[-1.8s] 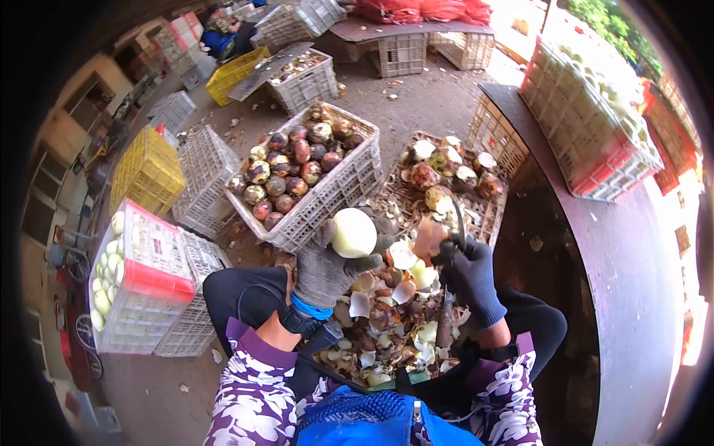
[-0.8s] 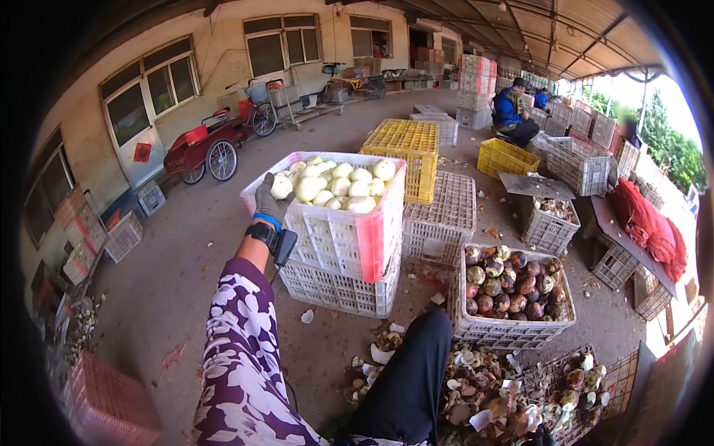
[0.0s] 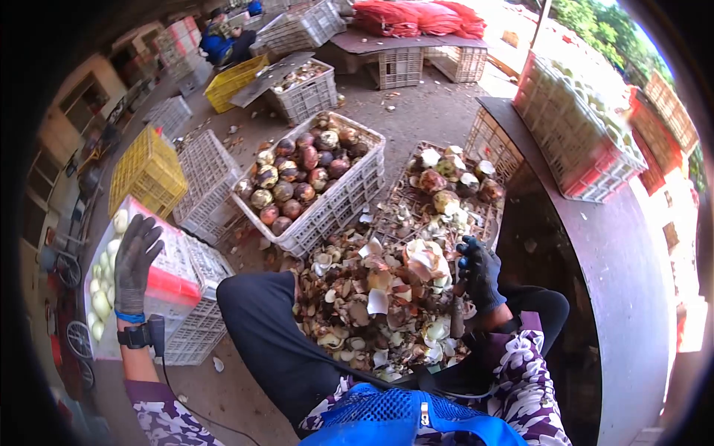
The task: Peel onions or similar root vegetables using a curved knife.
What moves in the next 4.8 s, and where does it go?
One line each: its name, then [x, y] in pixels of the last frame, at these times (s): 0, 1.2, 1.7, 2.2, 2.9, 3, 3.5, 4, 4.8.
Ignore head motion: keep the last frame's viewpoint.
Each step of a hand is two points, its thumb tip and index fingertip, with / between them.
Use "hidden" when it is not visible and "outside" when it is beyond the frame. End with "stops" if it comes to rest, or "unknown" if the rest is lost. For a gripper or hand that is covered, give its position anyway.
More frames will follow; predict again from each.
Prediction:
curved knife: [460, 279] [527, 243] [457, 246] [435, 252] [463, 249] [463, 248] [451, 252] [469, 240] [505, 233]
yellowish onion: [446, 203] [452, 205] [431, 217] [414, 227] [414, 238] [417, 246] [421, 264] [431, 247] [415, 243]
left hand: [136, 239]/[143, 216] [457, 220]/[455, 193] [431, 215]/[430, 198] [413, 231]/[416, 213] [414, 243]/[419, 220] [420, 253]/[421, 224] [421, 272]/[429, 243] [423, 241]/[425, 230] [418, 252]/[417, 224]
right hand: [472, 241]/[465, 238] [519, 235]/[505, 233] [453, 260]/[457, 244] [438, 268]/[445, 251] [449, 261]/[446, 247] [450, 254]/[449, 234] [441, 268]/[432, 252] [453, 247]/[456, 234] [488, 229]/[481, 228]

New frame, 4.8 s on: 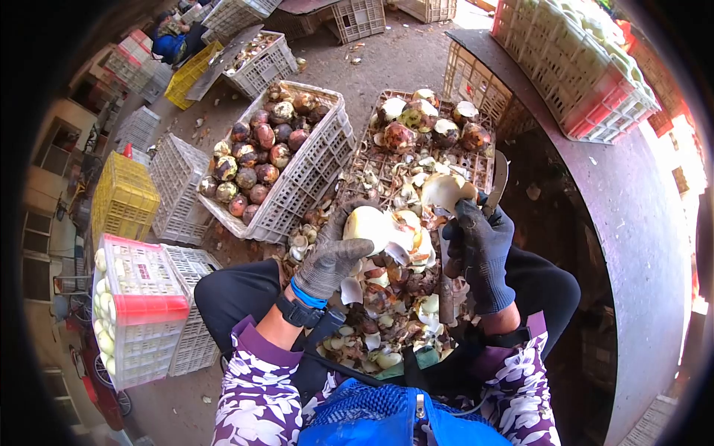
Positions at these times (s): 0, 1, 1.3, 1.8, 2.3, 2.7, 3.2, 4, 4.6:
curved knife: [491, 203] [419, 215] [412, 217] [413, 226] [409, 233] [395, 255] [403, 226] [440, 212] [418, 232]
yellowish onion: [367, 231] [369, 211] [367, 220] [373, 230] [364, 223] [339, 209] [367, 237] [370, 237] [366, 230]
left hand: [368, 246]/[369, 204] [370, 235]/[355, 186] [367, 241]/[355, 188] [370, 245]/[367, 198] [361, 227]/[357, 200] [341, 220]/[329, 186] [378, 256]/[356, 197] [373, 257]/[356, 197] [353, 232]/[362, 201]
right hand: [465, 200]/[457, 198] [397, 220]/[390, 233] [385, 228]/[384, 226] [386, 246]/[384, 242] [387, 256]/[382, 239] [384, 280]/[377, 260] [375, 249]/[380, 225] [414, 222]/[407, 225] [385, 250]/[397, 207]

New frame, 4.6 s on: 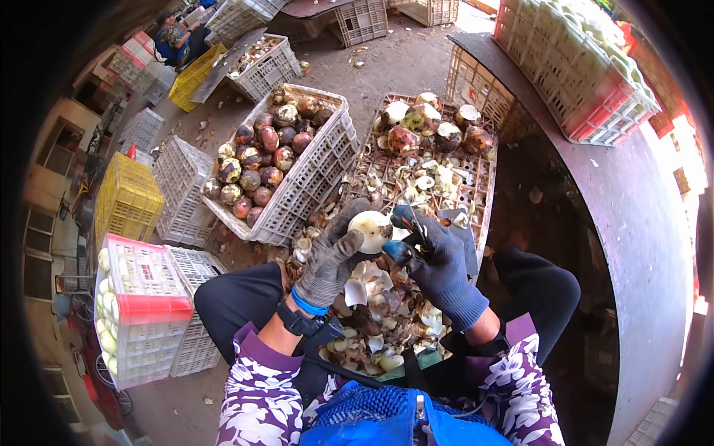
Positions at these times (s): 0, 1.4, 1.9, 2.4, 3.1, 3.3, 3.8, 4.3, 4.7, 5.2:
curved knife: [422, 234] [425, 216] hidden hidden [414, 232] [423, 244] [470, 235] [491, 210] [452, 206] [407, 219]
yellowish onion: [370, 232] [395, 258] [298, 305] [107, 334] hidden hidden hidden hidden hidden hidden
large red-green onion: [422, 120] [422, 120] [422, 120] [422, 120] [422, 120] [422, 120] [423, 119] [428, 157] [397, 212] [352, 209]
left hand: [358, 234]/[367, 203] [398, 269]/[395, 218] [262, 321]/[289, 247] [99, 343]/[101, 330] [158, 195]/[174, 171] [349, 138]/[346, 117] [432, 139]/[428, 101] [445, 197]/[425, 115] [412, 257]/[373, 168] [340, 221]/[346, 192]
right hand: [388, 251]/[401, 209] [408, 218]/[415, 214] [402, 243]/[395, 222] [381, 247]/[386, 244] [391, 241]/[388, 246] [400, 256]/[395, 260] [447, 248]/[443, 234] [474, 201]/[463, 195] [440, 210]/[417, 221] [396, 230]/[403, 203]

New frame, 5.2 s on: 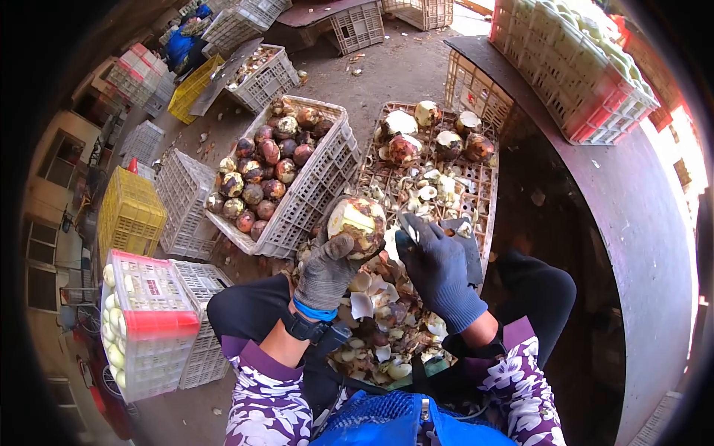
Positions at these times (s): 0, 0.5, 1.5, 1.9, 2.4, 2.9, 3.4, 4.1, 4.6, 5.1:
curved knife: [411, 234] [383, 255] [400, 254] [404, 256] [419, 241] [408, 239] [422, 224] [427, 233] [407, 248] [404, 254]
large red-green onion: [356, 226] [344, 223] [352, 230] [356, 238] [338, 236] [371, 268] [371, 231] [347, 236] [352, 243] [367, 258]
left hand: [345, 240]/[349, 209] [328, 240]/[332, 210] [357, 245]/[341, 214] [361, 256]/[348, 216] [328, 241]/[334, 222] [377, 288]/[373, 234] [343, 232]/[361, 220] [333, 237]/[336, 220] [325, 229]/[351, 219] [359, 254]/[367, 232]
right hand: [400, 246]/[406, 219] [390, 275]/[395, 245] [391, 270]/[396, 277] [396, 274]/[393, 282] [392, 264]/[391, 247] [399, 259]/[394, 221] [397, 243]/[408, 212] [404, 253]/[398, 233] [380, 274]/[397, 226] [394, 269]/[393, 230]

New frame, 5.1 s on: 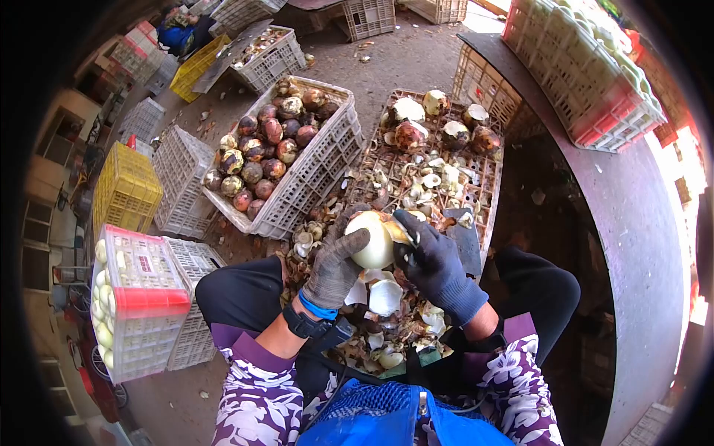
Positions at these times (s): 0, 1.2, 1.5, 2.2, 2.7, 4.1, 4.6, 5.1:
curved knife: [408, 237] [444, 217] [434, 226] [387, 242] [401, 242] [415, 257] [433, 238] [412, 226]
large red-green onion: [370, 240] [359, 235] [335, 222] [347, 217] [356, 225] [372, 250] [338, 234] [369, 237]
left hand: [364, 234]/[372, 212] [346, 225]/[357, 204] [304, 210]/[334, 200] [308, 210]/[348, 200] [326, 216]/[358, 199] [365, 257]/[374, 214] [310, 231]/[340, 195] [363, 259]/[359, 198]
right hand: [397, 252]/[399, 212] [421, 240]/[419, 221] [414, 253]/[418, 231] [392, 264]/[399, 230] [400, 264]/[394, 259] [413, 274]/[410, 278] [419, 256]/[409, 270] [399, 238]/[391, 252]

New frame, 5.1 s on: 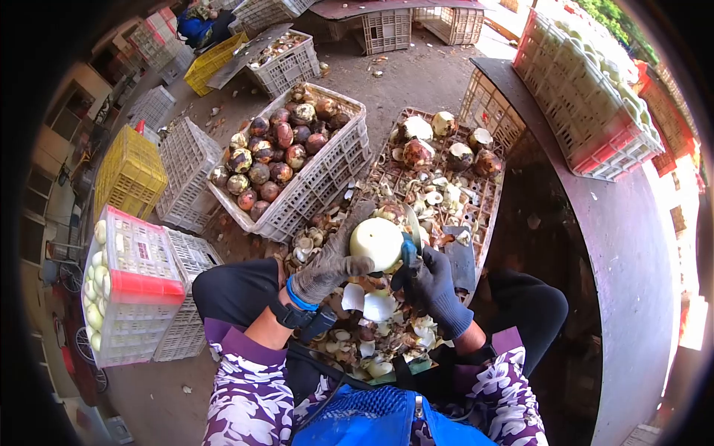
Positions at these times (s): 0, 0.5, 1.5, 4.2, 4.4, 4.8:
curved knife: [416, 237] [418, 238] [400, 262] hidden hidden [452, 238]
large red-green onion: [377, 244] [375, 244] [367, 253] hidden [92, 355] [92, 355]
left hand: [371, 263]/[369, 207] [383, 277]/[370, 208] [381, 275]/[371, 229] unknown
right hand: [404, 247]/[394, 260] [404, 244]/[392, 260] [406, 276]/[408, 261] unknown

